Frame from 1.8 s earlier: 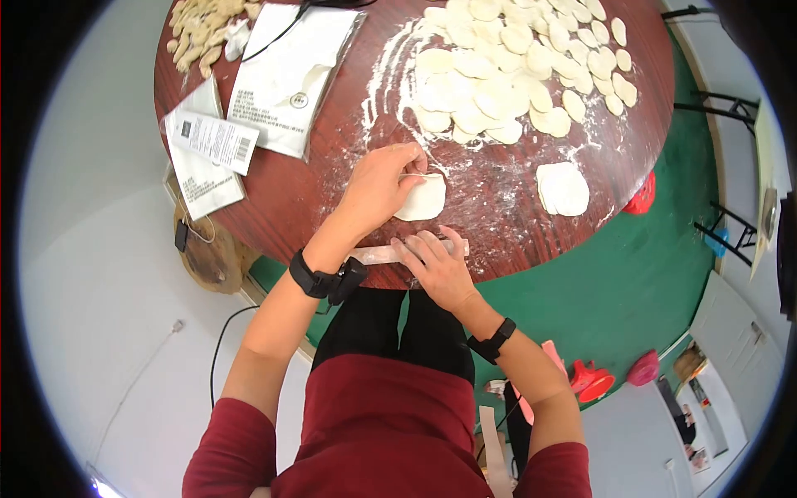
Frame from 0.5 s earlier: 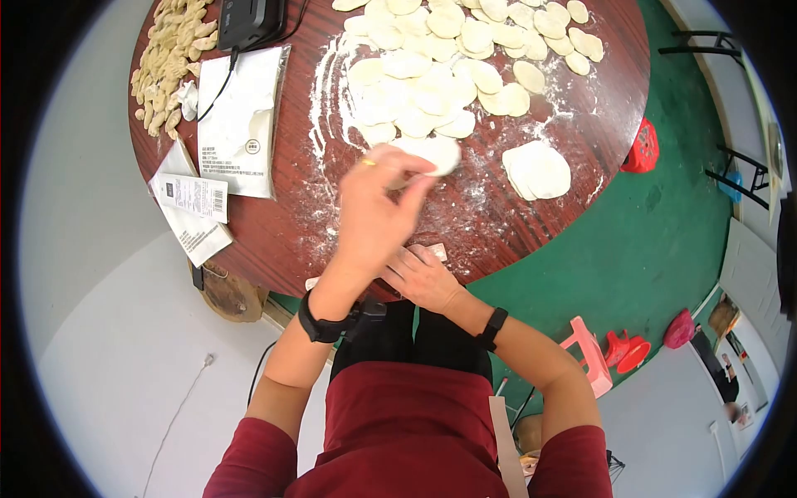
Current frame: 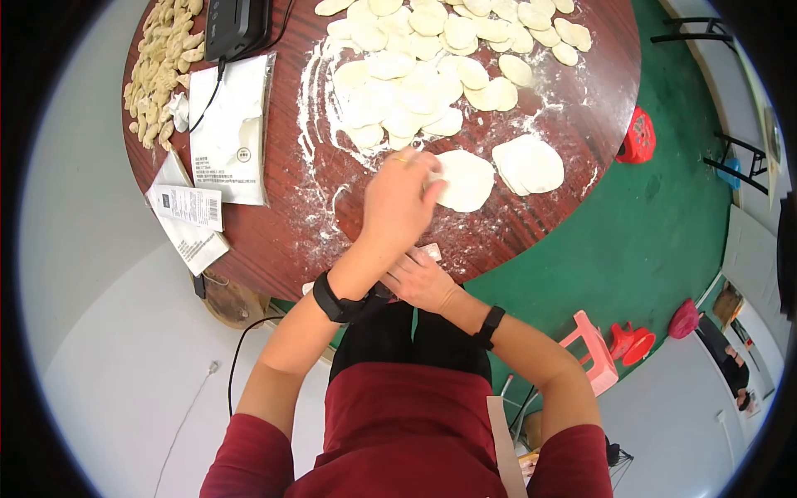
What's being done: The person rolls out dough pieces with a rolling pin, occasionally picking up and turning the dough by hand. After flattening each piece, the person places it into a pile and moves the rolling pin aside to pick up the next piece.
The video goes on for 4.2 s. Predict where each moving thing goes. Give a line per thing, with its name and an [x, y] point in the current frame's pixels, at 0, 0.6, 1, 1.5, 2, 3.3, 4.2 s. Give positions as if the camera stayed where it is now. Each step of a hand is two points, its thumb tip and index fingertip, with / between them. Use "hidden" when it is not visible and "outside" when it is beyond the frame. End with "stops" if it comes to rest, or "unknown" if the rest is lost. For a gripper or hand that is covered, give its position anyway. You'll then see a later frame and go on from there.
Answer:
wooden rolling pin: [374, 271] [370, 272] [372, 271] [369, 272] [372, 271] [344, 205] [337, 216]
large round dough wrapper: [458, 181] [416, 190] [343, 183] [320, 148] [340, 172] [339, 207] [339, 207]
left hand: [439, 186]/[435, 172] [429, 224]/[427, 209] [333, 168]/[315, 161] [307, 141]/[291, 139] [329, 174]/[327, 181] [313, 264]/[309, 262] [270, 256]/[269, 255]
right hand: [390, 283]/[371, 263] [391, 283]/[373, 265] [390, 279]/[366, 260] [391, 279]/[366, 259] [390, 279]/[367, 259] [322, 181]/[307, 139] [318, 197]/[316, 153]

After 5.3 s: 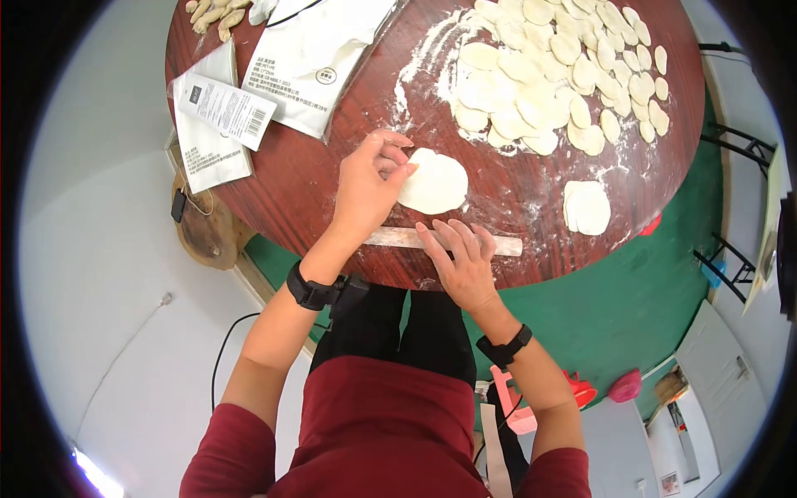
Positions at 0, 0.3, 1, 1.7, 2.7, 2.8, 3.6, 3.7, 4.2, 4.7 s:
large round dough wrapper: [432, 182] [424, 168] [506, 192] [588, 207] [444, 30] [430, 43] [414, 86] [440, 72] [451, 103] [465, 135]
left hand: [412, 166]/[408, 145] [399, 147]/[393, 133] [514, 197]/[522, 159] [577, 198]/[576, 174] [424, 29]/[403, 19] [413, 52]/[389, 45] [434, 75]/[432, 51] [453, 94]/[466, 76] [436, 74]/[432, 58] [481, 109]/[466, 78]
right hand: [440, 255]/[422, 224] [446, 257]/[430, 227] [450, 255]/[442, 227] [425, 256]/[422, 230] [447, 254]/[436, 226] stops

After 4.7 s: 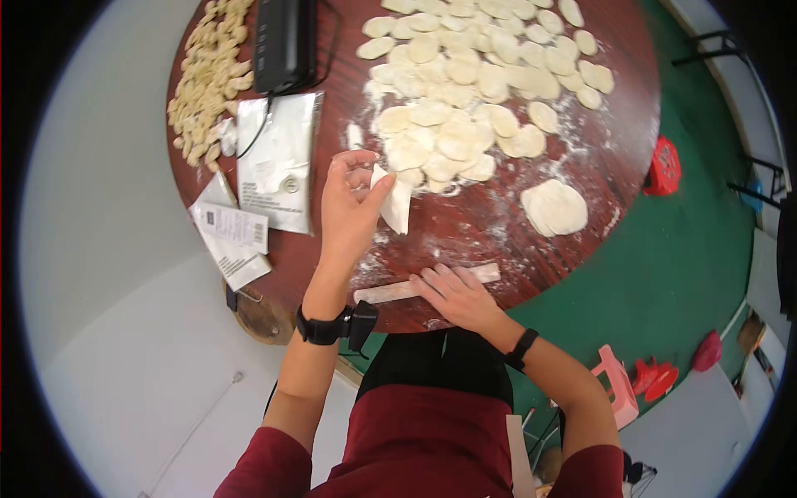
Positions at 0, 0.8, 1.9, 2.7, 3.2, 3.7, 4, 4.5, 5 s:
wooden rolling pin: [427, 285] [417, 287] [416, 290] [425, 285] [425, 286] [425, 274] [408, 250] [396, 251] [384, 248]
large round dough wrapper: [394, 200] [563, 207] stops
small oval dough piece: [408, 149] [408, 149] [408, 149] [412, 145] [415, 213] [420, 238] stops
left hand: [391, 177]/[372, 156] [548, 203]/[555, 175] [538, 244]/[550, 188] [399, 168]/[399, 150] [395, 201]/[398, 197] [366, 230]/[366, 222] [357, 259]/[356, 250] [355, 262]/[356, 253] [345, 258]/[336, 243]
right hand: [435, 296]/[417, 276] [428, 298]/[411, 279] [428, 308]/[412, 287] [431, 294]/[415, 276] [427, 292]/[416, 275] [429, 281]/[421, 261] [419, 258]/[413, 234] [423, 210]/[434, 182] [416, 203]/[419, 171]

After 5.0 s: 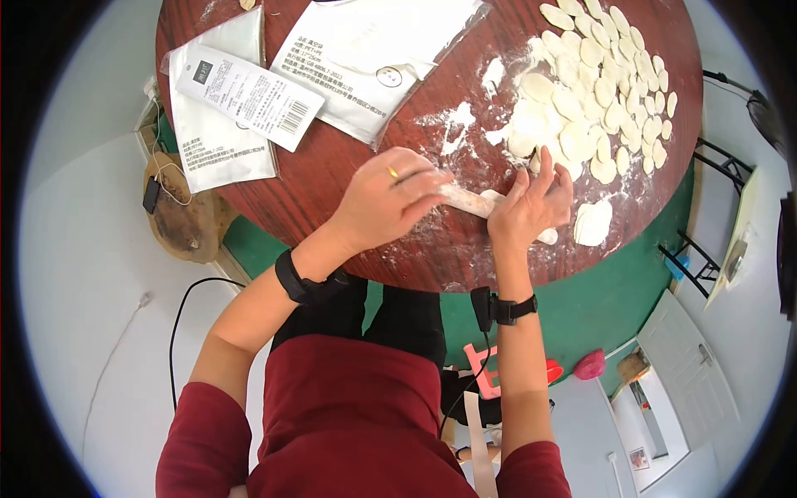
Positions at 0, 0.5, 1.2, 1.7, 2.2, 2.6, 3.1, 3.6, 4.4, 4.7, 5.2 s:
wooden rolling pin: [488, 208] [489, 205] [493, 196] [482, 216] [484, 213] [478, 239] [477, 246] [480, 248] [489, 211] [491, 201] [490, 194]
small oval dough piece: [494, 202] [494, 202] [494, 202] [494, 202] [494, 202] [493, 206] [492, 213] [523, 211] [499, 204] stops
left hand: [438, 201]/[449, 183] [428, 157]/[446, 142] [423, 158]/[440, 140] [422, 156]/[437, 137] [419, 153]/[437, 133] [485, 197]/[499, 185] [505, 211]/[508, 201] [516, 234]/[527, 229] [426, 173]/[438, 163] [392, 178]/[404, 168] [384, 175]/[395, 163]
right hand: [520, 174]/[545, 150] [533, 161]/[564, 142] [540, 154]/[579, 139] [521, 187]/[554, 165] [519, 188]/[553, 164] [477, 237]/[521, 217] [471, 255]/[481, 237] [474, 257]/[479, 238] [486, 224]/[504, 201] [529, 159]/[559, 136] [536, 160]/[566, 136]

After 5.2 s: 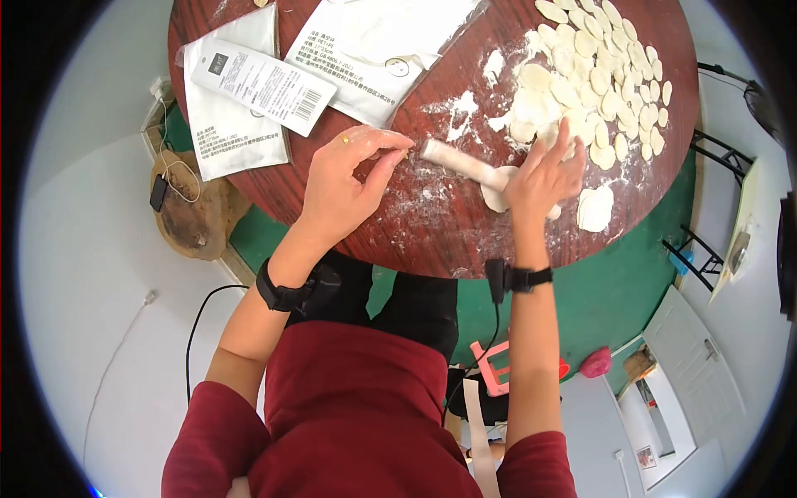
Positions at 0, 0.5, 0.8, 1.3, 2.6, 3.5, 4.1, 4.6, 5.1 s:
wooden rolling pin: [494, 178] [492, 193] [496, 208] [482, 229] [500, 198] [492, 195] [502, 182] [504, 192] [510, 184]
left hand: [394, 154]/[405, 142] [452, 146]/[459, 135] [502, 168]/[513, 157] [510, 186]/[516, 175] [447, 133]/[449, 113] [444, 119]/[445, 93] [446, 138]/[449, 112] [463, 140]/[468, 114] [477, 140]/[482, 115]
right hand: [537, 144]/[564, 120] [521, 174]/[550, 148] [502, 188]/[546, 165] [471, 239]/[487, 217] [509, 163]/[538, 138] [510, 166]/[540, 137] [515, 154]/[541, 124] [511, 152]/[543, 125] [519, 135]/[557, 112]

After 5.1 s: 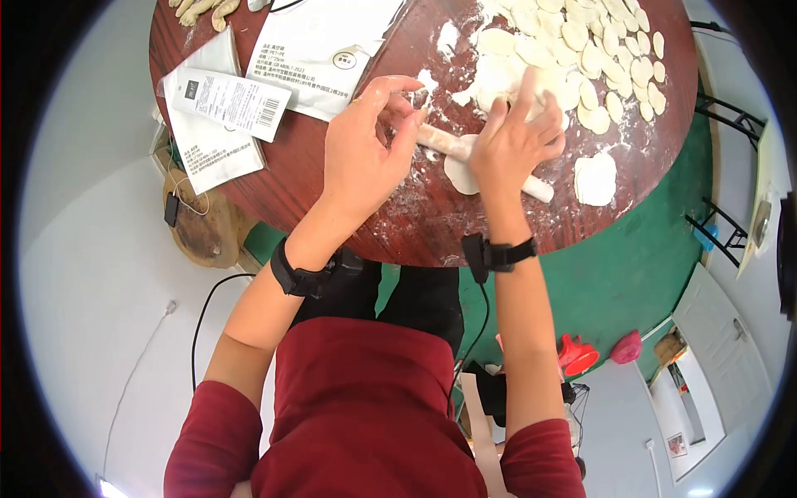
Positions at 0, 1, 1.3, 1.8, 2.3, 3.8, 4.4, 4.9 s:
wooden rolling pin: [483, 159] [459, 220] [459, 227] [450, 231] [448, 228] [475, 202] [474, 192] [470, 173]
small oval dough piece: [470, 167] [484, 169] [485, 177] [485, 164] [462, 68] [461, 163] stops
left hand: [419, 114]/[418, 87] [487, 157]/[492, 141] [490, 169]/[493, 157] [478, 158]/[486, 130] [456, 73]/[476, 52] [446, 147]/[436, 114] [460, 139]/[456, 107] [383, 120]/[374, 98]
right hand: [486, 106]/[522, 73] [442, 229]/[437, 203] [440, 239]/[435, 214] [435, 244]/[427, 218] [436, 242]/[428, 216] [463, 213]/[462, 186] [466, 201]/[461, 177] [456, 169]/[467, 130]

